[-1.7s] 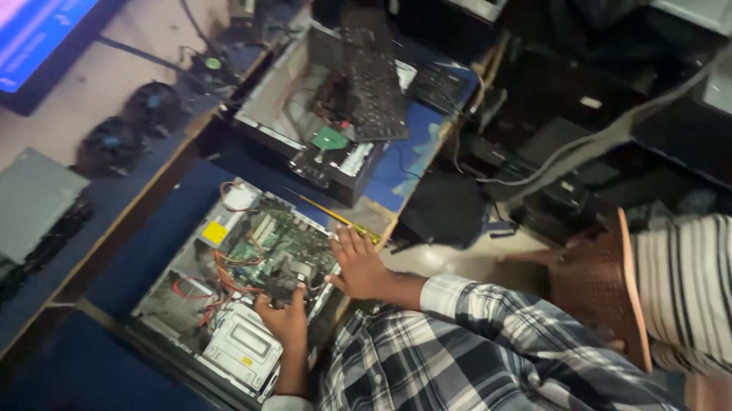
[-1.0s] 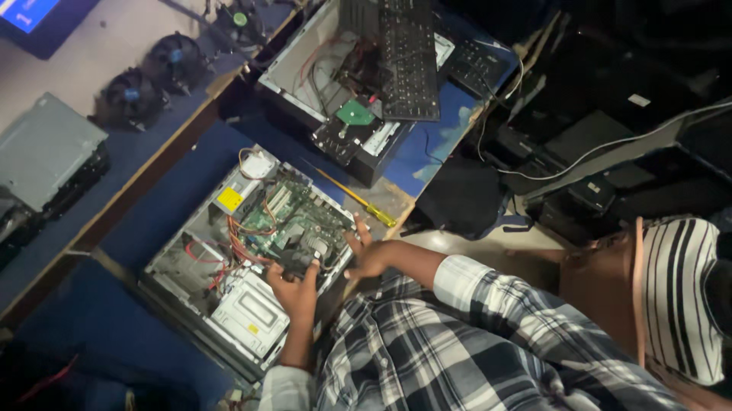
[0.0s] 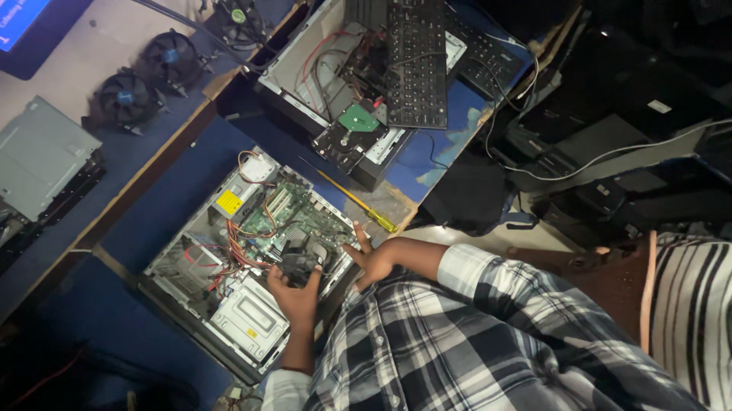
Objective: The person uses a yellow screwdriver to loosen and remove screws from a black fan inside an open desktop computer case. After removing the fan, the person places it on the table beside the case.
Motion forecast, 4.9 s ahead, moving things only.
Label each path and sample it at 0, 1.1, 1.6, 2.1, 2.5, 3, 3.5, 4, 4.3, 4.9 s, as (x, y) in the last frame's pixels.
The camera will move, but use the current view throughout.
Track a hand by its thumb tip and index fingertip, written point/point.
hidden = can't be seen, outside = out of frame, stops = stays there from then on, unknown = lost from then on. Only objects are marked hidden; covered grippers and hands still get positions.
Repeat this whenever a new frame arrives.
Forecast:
black CPU fan with heatsink: (300, 265) (293, 268) (297, 268) (294, 265) (294, 267) (296, 266) (300, 266) (298, 265) (284, 277) (269, 302)
left hand: (317, 268)/(277, 264) (298, 277)/(276, 275) (302, 278)/(279, 274) (302, 275)/(277, 271) (304, 274)/(280, 271) (307, 274)/(280, 272) (311, 272)/(281, 269) (309, 274)/(278, 275) (308, 281)/(267, 282) (290, 316)/(249, 319)
right hand: (357, 290)/(347, 242) (341, 258)/(328, 235) (336, 260)/(330, 253) (333, 254)/(334, 249) (338, 247)/(331, 243) (339, 246)/(335, 242) (346, 247)/(342, 248) (339, 243)/(331, 235) (336, 249)/(326, 239) (329, 261)/(327, 268)

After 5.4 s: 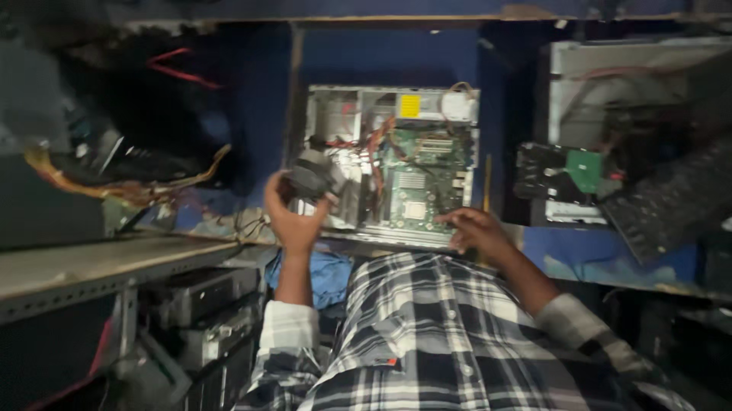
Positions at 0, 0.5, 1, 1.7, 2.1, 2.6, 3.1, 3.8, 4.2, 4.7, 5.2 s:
black CPU fan with heatsink: (313, 177) (259, 195) (284, 186) stops
left hand: (329, 197)/(286, 173) (278, 194)/(238, 185) (300, 191)/(260, 177) (368, 201)/(357, 181) (372, 204)/(363, 185) (371, 203)/(363, 187) (368, 203)/(363, 189) (376, 204)/(373, 186) stops
right hand: (457, 216)/(448, 220) (475, 213)/(467, 216) (480, 217)/(471, 220) (466, 213)/(473, 203) (427, 220)/(422, 210) (402, 215)/(400, 213) (400, 213)/(396, 212) (394, 211)/(393, 210) (395, 212)/(394, 210) (396, 208)/(396, 208) (402, 215)/(391, 207)

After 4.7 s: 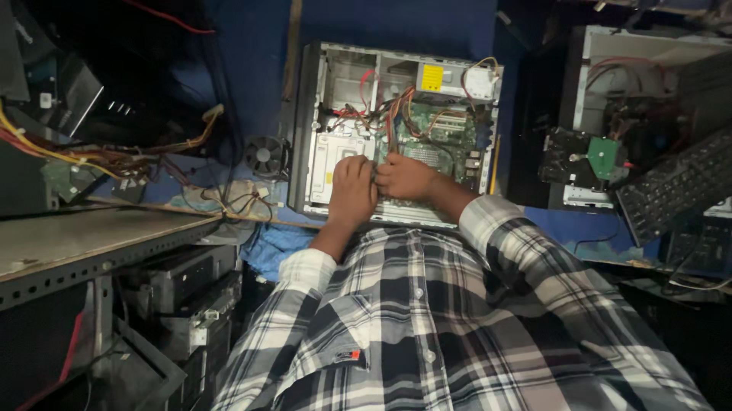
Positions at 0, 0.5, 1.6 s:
right hand: (388, 188)/(389, 188) (395, 197)/(383, 187) (381, 202)/(381, 185)

